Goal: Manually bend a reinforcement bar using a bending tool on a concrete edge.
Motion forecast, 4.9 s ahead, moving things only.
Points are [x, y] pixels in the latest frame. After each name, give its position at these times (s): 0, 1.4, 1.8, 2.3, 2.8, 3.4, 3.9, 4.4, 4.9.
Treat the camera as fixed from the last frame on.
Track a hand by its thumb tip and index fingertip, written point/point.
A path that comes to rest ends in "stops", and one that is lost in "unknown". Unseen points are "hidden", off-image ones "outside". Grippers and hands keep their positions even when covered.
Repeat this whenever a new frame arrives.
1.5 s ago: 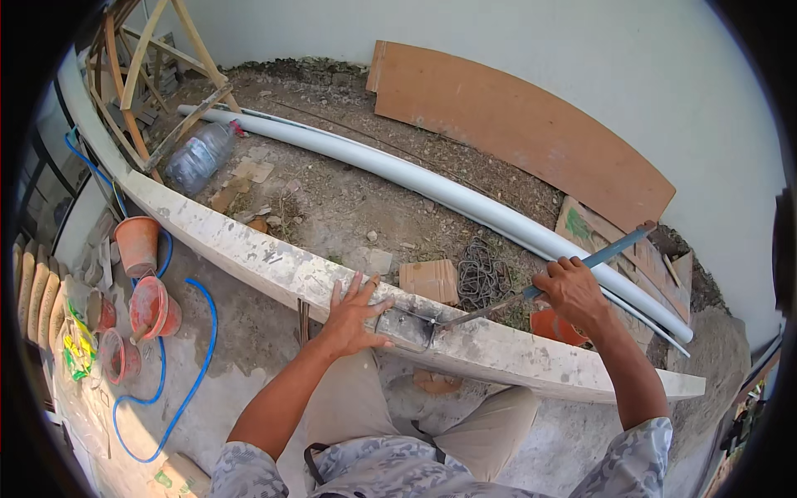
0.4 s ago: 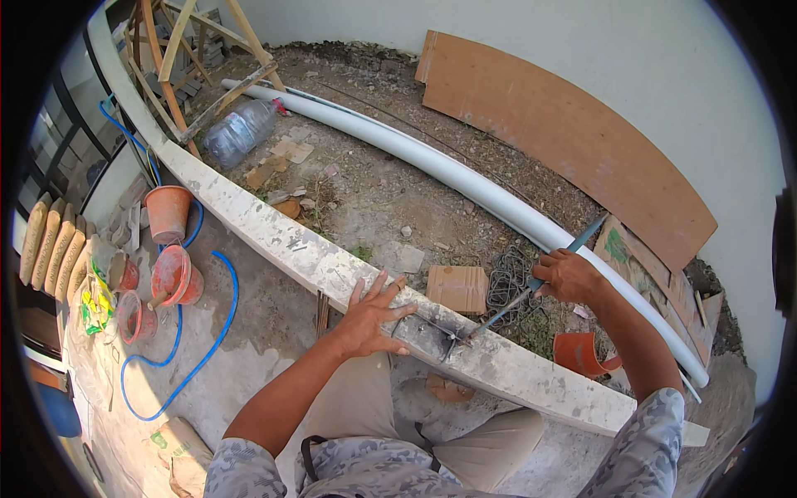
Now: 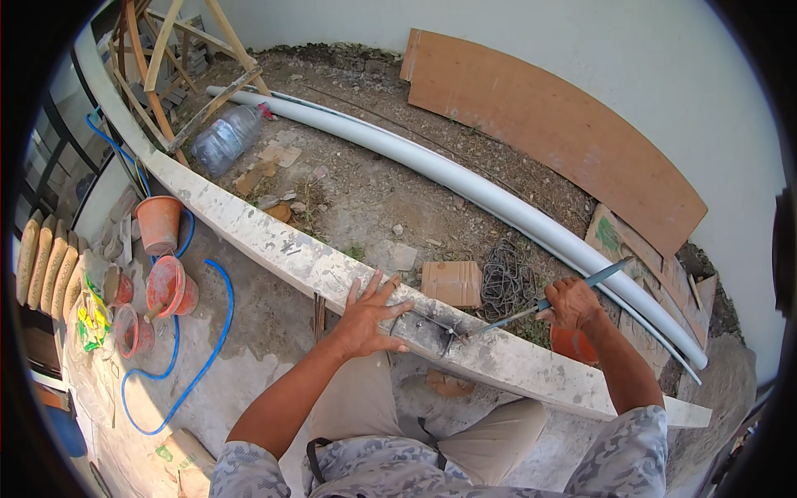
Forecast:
rebar bending tool with blue handle: [543, 304] [500, 406] [498, 407] [506, 411] [513, 412] [508, 410] [525, 422] [530, 422] [549, 428]
thin steel rebar piece: [421, 334] [417, 323] [496, 279] hidden hidden hidden hidden hidden hidden
thin steel rebar piece: hidden hidden hidden hidden [319, 325] [365, 299] [449, 323] stops
left hand: [405, 353]/[412, 307] [396, 323]/[397, 333] [487, 267]/[486, 271] [290, 304]/[289, 297] [316, 322]/[314, 315] [372, 305]/[387, 297] [475, 339]/[481, 335] [405, 310]/[414, 299] [410, 321]/[417, 301]
right hand: [537, 318]/[553, 297] [491, 419]/[499, 418] [489, 417]/[498, 418] [494, 425]/[497, 427] [502, 421]/[507, 427] [497, 422]/[503, 428] [511, 431]/[512, 440] [521, 428]/[517, 437] [541, 439]/[545, 448]

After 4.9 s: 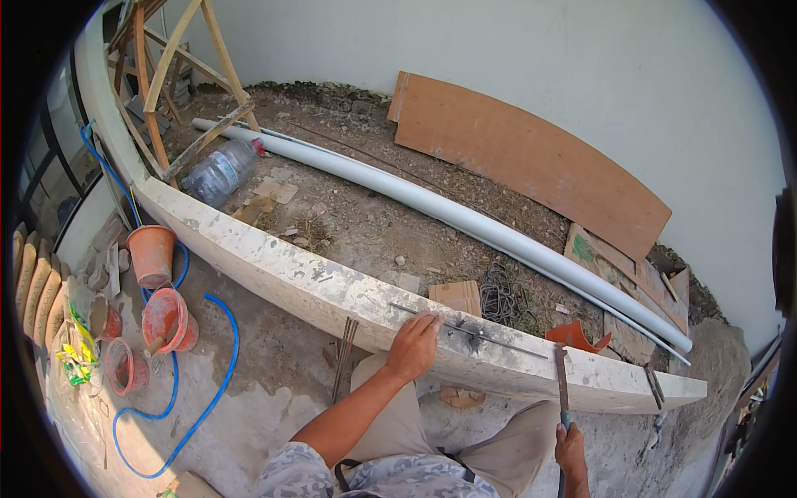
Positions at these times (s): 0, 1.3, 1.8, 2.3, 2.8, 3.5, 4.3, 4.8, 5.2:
rebar bending tool with blue handle: [564, 415] [560, 356] [571, 360] [559, 317] [537, 291] [537, 298] [526, 409] [544, 398] [589, 383]
left hand: [435, 335]/[441, 316] [425, 339]/[437, 316] [426, 340]/[432, 320] [430, 358]/[429, 320] [433, 360]/[431, 322] [433, 361]/[433, 323] [431, 356]/[430, 321] [428, 354]/[430, 320] [454, 380]/[448, 364]
right hand: [560, 425]/[564, 433] [562, 369]/[572, 365] [574, 372]/[581, 361] [569, 321]/[569, 313] [549, 284]/[544, 281] [534, 309]/[544, 287] [514, 412]/[533, 419] [535, 402]/[554, 406] [577, 387]/[591, 396]

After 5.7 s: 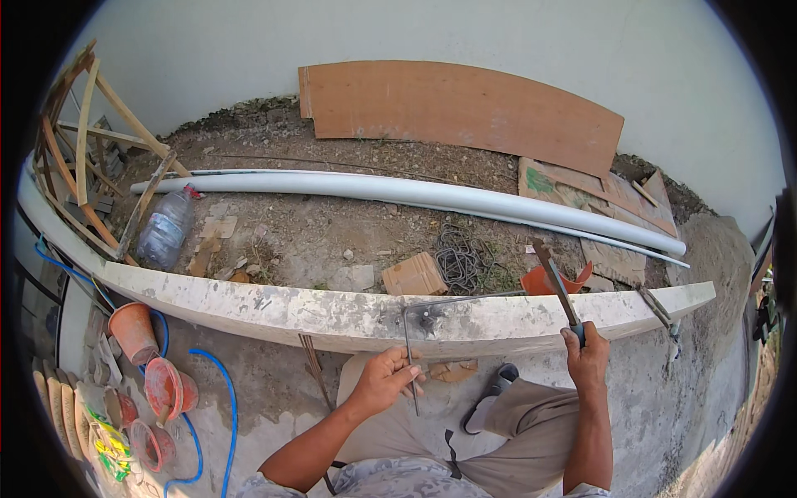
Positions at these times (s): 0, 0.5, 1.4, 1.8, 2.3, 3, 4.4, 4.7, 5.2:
rebar bending tool with blue handle: [575, 325] [549, 334] [493, 247] [483, 244] [522, 295] [517, 357] [553, 327] [561, 326] [551, 332]
thin steel rebar piece: [408, 311] [402, 319] [407, 322] [407, 323] [413, 322] [413, 321] [379, 292] [391, 323] [406, 325]
left hand: [416, 367]/[422, 356] [395, 360]/[399, 358] [397, 364]/[402, 358] [399, 367]/[403, 362] [399, 365]/[405, 359] [396, 360]/[402, 357] [373, 299]/[381, 293] [401, 300]/[408, 299] [423, 311]/[423, 308]
right hand: [561, 330]/[577, 340] [539, 345]/[551, 338] [501, 242]/[497, 240] [487, 247]/[486, 237] [509, 307]/[531, 290] [500, 361]/[523, 362] [538, 328]/[558, 338] [544, 328]/[563, 340] [534, 334]/[555, 344]

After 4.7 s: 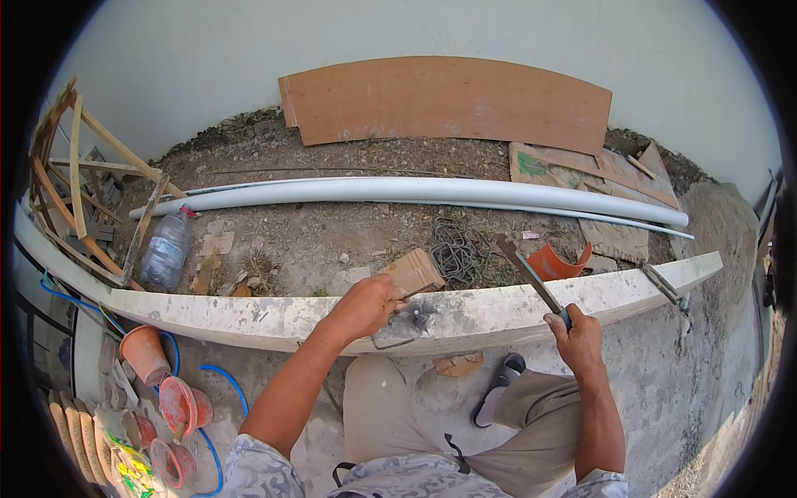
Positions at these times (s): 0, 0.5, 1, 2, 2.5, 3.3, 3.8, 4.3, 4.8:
rebar bending tool with blue handle: [562, 314] [552, 320] [546, 318] [529, 323] [510, 262] [469, 234] [470, 237] [475, 241] [477, 243]
thin steel rebar piece: [386, 324] [403, 324] [414, 315] [403, 330] stops
left hand: [394, 300]/[402, 298] [419, 309]/[418, 305] [424, 307]/[421, 303] [387, 359]/[380, 315] [389, 361]/[383, 318] unknown
right hand: [544, 317]/[565, 328] [534, 324]/[557, 332] [531, 321]/[553, 330] [527, 334]/[539, 325] [516, 260]/[514, 256] [475, 235]/[470, 227] [477, 238]/[474, 230] [477, 255]/[480, 232] [474, 260]/[482, 231]

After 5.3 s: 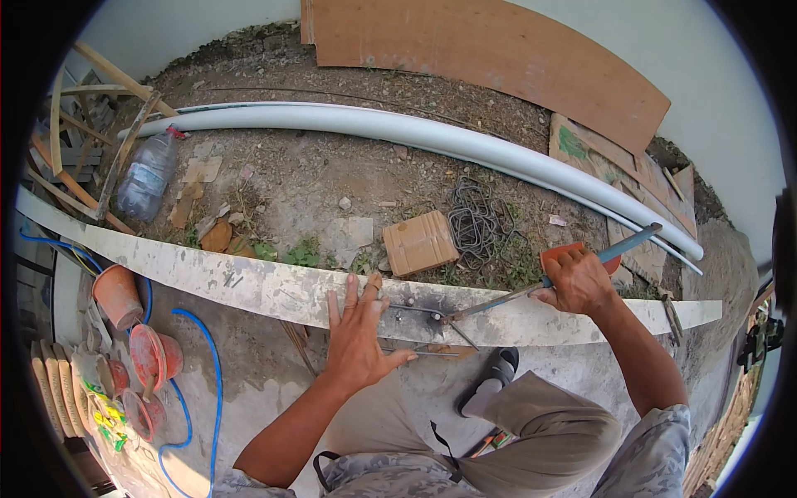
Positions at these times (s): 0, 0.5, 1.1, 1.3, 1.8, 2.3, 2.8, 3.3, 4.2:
rebar bending tool with blue handle: [545, 283] [538, 369] [538, 365] [533, 361] [533, 361] [521, 380] [560, 365] [599, 359] [588, 360]
left hand: [411, 356]/[383, 294] [411, 353]/[378, 277] [410, 348]/[377, 274] [410, 348]/[377, 274] [411, 346]/[376, 271] [410, 347]/[378, 275] [392, 355]/[382, 326] [392, 333]/[376, 334] [438, 363]/[420, 351]
right hand: [533, 295]/[559, 274] [521, 371]/[549, 376] [516, 366]/[545, 371] [514, 362]/[542, 368] [515, 363]/[541, 368] [501, 377]/[525, 389] [539, 372]/[565, 376] [585, 360]/[596, 375] [575, 360]/[586, 373]

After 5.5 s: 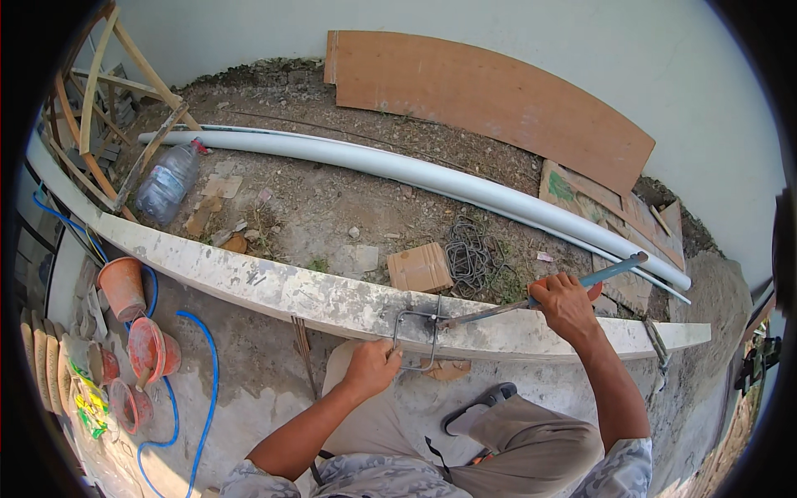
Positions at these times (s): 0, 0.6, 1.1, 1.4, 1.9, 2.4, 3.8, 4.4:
rebar bending tool with blue handle: [536, 300] [507, 243] [496, 251] [517, 277] [516, 374] [506, 377] [543, 359] [532, 362]
thin steel rebar piece: [416, 339] [418, 340] [415, 343] [414, 344] [413, 343] [410, 339] [408, 326] [404, 324]
left hand: [395, 351]/[395, 350] [400, 355]/[388, 358] [395, 354]/[390, 358] [395, 355]/[394, 360] [397, 352]/[391, 363] [408, 346]/[416, 352] [403, 358]/[399, 283] [392, 356]/[386, 303]
right hand: [539, 300]/[539, 294] [514, 239]/[511, 239] [493, 265]/[500, 243] [506, 292]/[524, 271] [501, 376]/[525, 382] [493, 384]/[513, 385] [527, 362]/[544, 364] [518, 368]/[536, 369]

